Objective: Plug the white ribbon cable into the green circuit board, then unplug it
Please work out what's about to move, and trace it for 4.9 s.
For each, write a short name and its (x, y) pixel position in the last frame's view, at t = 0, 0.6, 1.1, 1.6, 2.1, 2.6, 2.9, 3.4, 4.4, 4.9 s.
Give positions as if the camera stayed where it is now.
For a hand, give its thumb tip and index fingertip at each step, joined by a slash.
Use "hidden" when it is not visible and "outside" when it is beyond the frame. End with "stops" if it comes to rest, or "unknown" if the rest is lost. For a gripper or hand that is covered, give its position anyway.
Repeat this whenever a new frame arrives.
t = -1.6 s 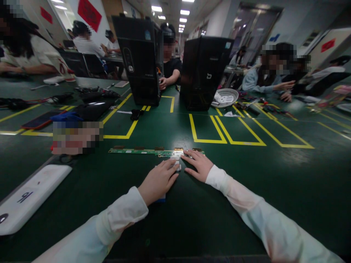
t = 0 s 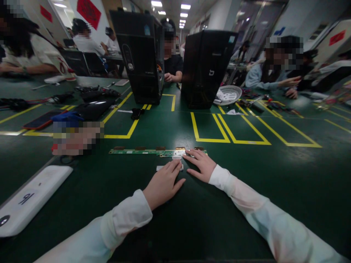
long green circuit board: (158, 153) (158, 153) (158, 152) (157, 153) (157, 154) (159, 155) (157, 155) (155, 158) (248, 173) (278, 174)
white ribbon cable with blue tip: (166, 177) (164, 177) (165, 177) (165, 177) (164, 178) (164, 178) (164, 178) (164, 176) (259, 204) (268, 189)
left hand: (185, 180)/(183, 164) (184, 182)/(181, 164) (184, 181)/(182, 163) (183, 181)/(183, 164) (172, 163)/(175, 153) (124, 191)/(125, 175) (107, 202)/(108, 184) (115, 189)/(111, 175) stops
right hand: (187, 170)/(183, 156) (187, 171)/(183, 156) (188, 171)/(183, 156) (188, 171)/(183, 156) (187, 170)/(183, 156) (187, 169)/(183, 155) (188, 169)/(184, 155) (178, 176)/(173, 162) (274, 210)/(264, 190) (285, 206)/(283, 188)

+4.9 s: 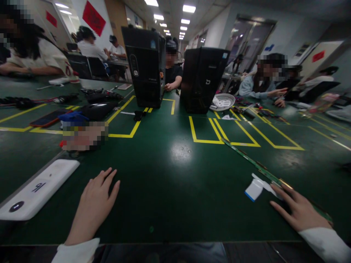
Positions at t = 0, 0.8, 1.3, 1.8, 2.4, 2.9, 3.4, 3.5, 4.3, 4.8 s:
long green circuit board: (265, 172) (272, 159) (272, 150) (270, 150) (270, 150) stops
white ribbon cable with blue tip: (258, 186) (257, 159) (257, 151) (255, 155) (211, 152) (155, 181) (139, 199) stops
right hand: (273, 201)/(271, 186) (265, 166)/(272, 169) (263, 156)/(271, 161) (262, 157)/(268, 161) (221, 158)/(219, 151) (170, 182)/(165, 168) (159, 199)/(152, 181) (159, 198)/(152, 182) (224, 146)/(229, 140) (253, 151)/(264, 151)

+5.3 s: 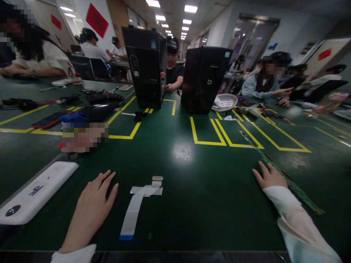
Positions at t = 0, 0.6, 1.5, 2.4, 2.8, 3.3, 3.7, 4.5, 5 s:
long green circuit board: (270, 162) (271, 163) (264, 164) (186, 157) (157, 160) (158, 160) (156, 161) (158, 161) (159, 157)
white ribbon cable with blue tip: (135, 203) (135, 203) (135, 203) (135, 203) (135, 203) (135, 203) (135, 203) (144, 202) (160, 190)
left hand: (117, 186)/(114, 173) (117, 185)/(113, 173) (117, 186)/(113, 173) (117, 186)/(113, 173) (117, 186)/(114, 173) (117, 186)/(113, 173) (118, 185)/(112, 170) (165, 195)/(171, 181) (177, 186)/(178, 173)
right hand: (253, 169)/(260, 163) (280, 175)/(299, 175) (301, 168)/(314, 170) (226, 162)/(223, 152) (203, 173)/(198, 160) (185, 175)/(181, 163) (183, 174)/(178, 163) (183, 174)/(180, 162) (185, 174)/(181, 162)

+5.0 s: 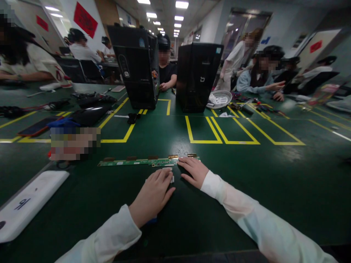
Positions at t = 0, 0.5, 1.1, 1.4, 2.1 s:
white ribbon cable with blue tip: (156, 194) (161, 190) stops

